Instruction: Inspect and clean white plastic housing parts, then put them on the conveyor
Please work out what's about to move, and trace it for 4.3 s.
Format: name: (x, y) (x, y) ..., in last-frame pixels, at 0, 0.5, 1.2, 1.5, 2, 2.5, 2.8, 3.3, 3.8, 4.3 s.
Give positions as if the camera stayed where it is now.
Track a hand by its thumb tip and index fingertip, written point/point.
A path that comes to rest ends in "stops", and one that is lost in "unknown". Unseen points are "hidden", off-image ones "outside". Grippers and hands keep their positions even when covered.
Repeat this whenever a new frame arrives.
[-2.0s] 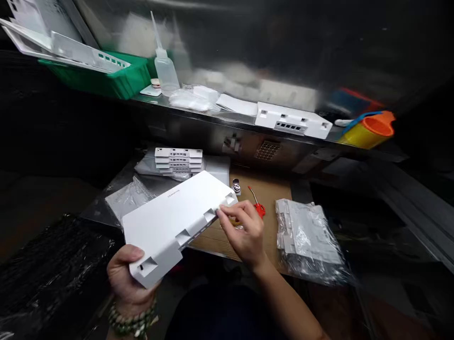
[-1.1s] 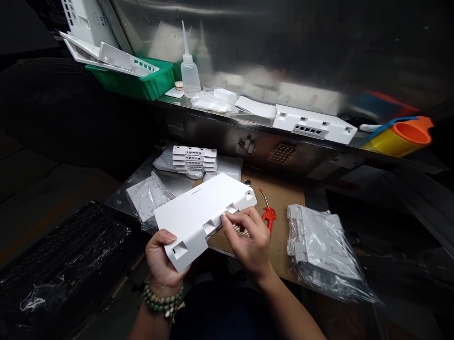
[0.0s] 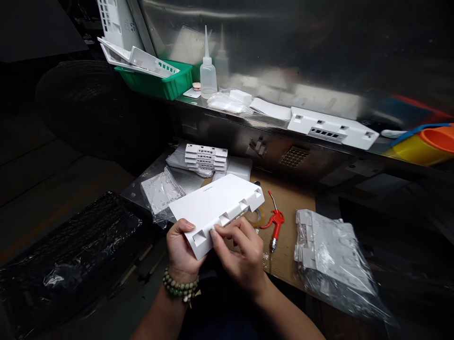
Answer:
white plastic housing cover: (216, 212) (218, 210) (221, 210) (229, 214) (233, 215) (240, 217) (233, 212) (232, 210) (229, 210) (236, 213)
small white wiping pad: (214, 228) (202, 238) (288, 198) (283, 201) (299, 204) (293, 207) (287, 206) (253, 208) (235, 216) (258, 201)
left hand: (194, 224)/(197, 195) (198, 222)/(206, 196) (157, 206)/(188, 192) (170, 206)/(203, 198) (217, 227)/(217, 217) (220, 230)/(225, 220) (221, 227)/(227, 219) (223, 229)/(234, 220) (225, 227)/(233, 217) (228, 229)/(230, 219)
right hand: (217, 233)/(214, 232) (209, 240)/(207, 238) (292, 196)/(285, 195) (285, 201)/(277, 200) (302, 204)/(293, 205) (297, 208)/(286, 211) (288, 209)/(288, 205) (254, 215)/(251, 213) (240, 219)/(236, 220) (262, 202)/(256, 204)

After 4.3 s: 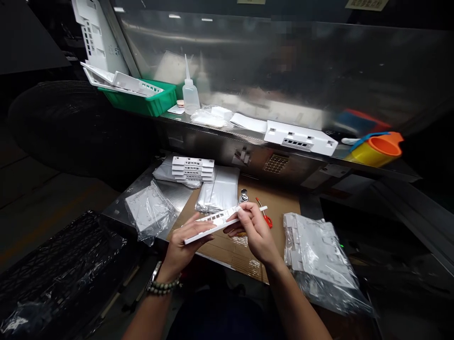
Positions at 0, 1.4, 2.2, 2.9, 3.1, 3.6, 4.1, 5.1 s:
white plastic housing cover: (220, 222) (202, 206) (188, 212) (195, 234) (200, 239) (203, 238) (197, 244) (173, 231)
small white wiping pad: (240, 209) (202, 247) (259, 212) (256, 190) (248, 191) (242, 197) (206, 215) (242, 220)
left hand: (213, 238)/(216, 228) (186, 196)/(199, 187) (150, 212)/(165, 194) (157, 229)/(162, 206) (165, 237)/(165, 208) (189, 234)/(182, 212) (197, 236)/(195, 215) (131, 235)/(144, 219)
right hand: (242, 210)/(239, 212) (201, 252)/(192, 253) (262, 217)/(263, 204) (263, 195)/(262, 187) (254, 193)/(249, 188) (243, 203)/(241, 198) (205, 221)/(199, 216) (262, 228)/(265, 232)

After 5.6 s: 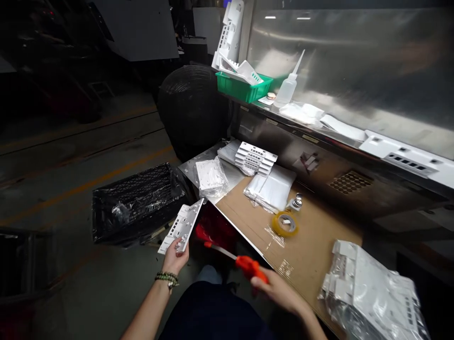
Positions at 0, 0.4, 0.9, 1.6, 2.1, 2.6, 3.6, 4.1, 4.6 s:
white plastic housing cover: (182, 228) (171, 254) (178, 247) (251, 217) (323, 218) (336, 234) (300, 192) (303, 189) (301, 186)
red air blow gun: (248, 266) (240, 296) (252, 295) (314, 240) (311, 237) stops
clear plastic bag: (272, 188) (272, 188) (272, 188) (272, 188) (272, 188) (275, 184) (275, 181) (275, 181) (279, 178)
left hand: (179, 235)/(182, 233) (172, 251)/(176, 250) (184, 248)/(181, 240) (230, 213)/(227, 207) (274, 198)/(272, 198) (271, 192)/(271, 191) (273, 192)/(273, 191) (279, 184)/(283, 181) (283, 180)/(298, 181)
right hand: (256, 277)/(249, 278) (239, 310)/(242, 312) (252, 313)/(254, 314) (317, 236)/(315, 237) (335, 257)/(316, 248) (353, 282)/(344, 276) (287, 220)/(289, 218) (287, 214)/(291, 213) (281, 217)/(287, 212)

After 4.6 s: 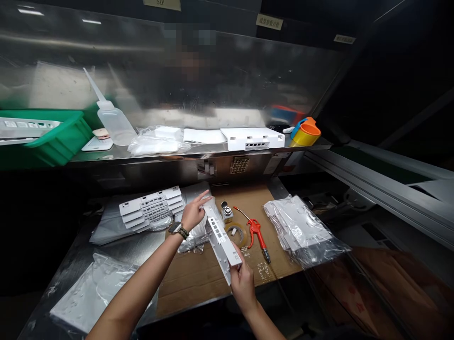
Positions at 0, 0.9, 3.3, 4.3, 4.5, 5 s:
white plastic housing cover: (222, 241) (224, 253) (93, 304) stops
white plastic housing cover: hidden hidden (290, 247) (245, 287) (231, 277) (230, 272)
clear plastic bag: (197, 219) (228, 262) (97, 305) stops
left hand: (202, 211)/(214, 199) (190, 316)/(204, 296) (267, 259)/(232, 218) (120, 306)/(172, 257) (150, 281)/(203, 257) (124, 313)/(194, 260)
right hand: (231, 259)/(230, 243) (215, 279)/(207, 261) (337, 245)/(333, 234) (301, 276)/(298, 270) (290, 269)/(286, 248) (303, 272)/(278, 250)

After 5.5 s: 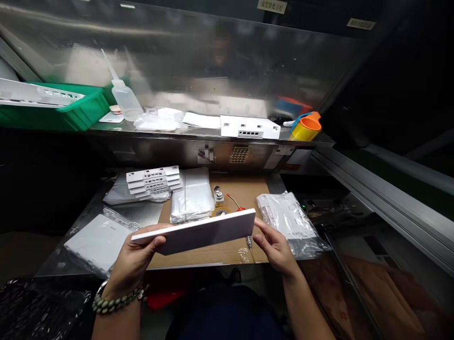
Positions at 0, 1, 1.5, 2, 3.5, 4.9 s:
white plastic housing cover: (196, 232) (185, 247) (157, 247) (153, 241) (172, 212) (162, 229)
small white wiping pad: hidden hidden (223, 214) (220, 192) (173, 254) (217, 214)
left hand: (167, 234)/(169, 226) (152, 241)/(165, 228) (125, 260)/(133, 243) (129, 249)/(137, 236) (159, 226)/(160, 196) (117, 264)/(115, 225)
right hand: (254, 235)/(247, 218) (233, 243)/(224, 242) (217, 217)/(218, 211) (218, 196)/(220, 193) (173, 252)/(169, 253) (222, 214)/(217, 213)

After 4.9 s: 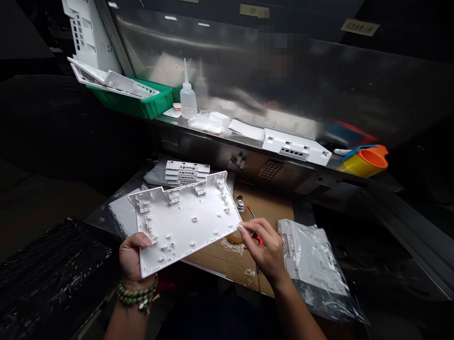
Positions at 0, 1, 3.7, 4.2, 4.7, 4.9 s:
white plastic housing cover: (186, 221) (189, 253) (96, 339) (77, 321) (161, 270) (190, 253)
red air blow gun: (258, 240) (258, 240) (188, 306) (193, 296) (271, 232) (265, 233)
small white wiping pad: (240, 226) (239, 198) (234, 232) stops
left hand: (146, 239)/(152, 204) (145, 271)/(158, 226) (107, 332)/(108, 324) (101, 320)/(89, 320) unknown
right hand: (246, 228)/(242, 226) (243, 200)/(238, 199) (185, 327)/(196, 306) (190, 320)/(196, 303) (263, 227)/(260, 231) (259, 232)/(258, 232)

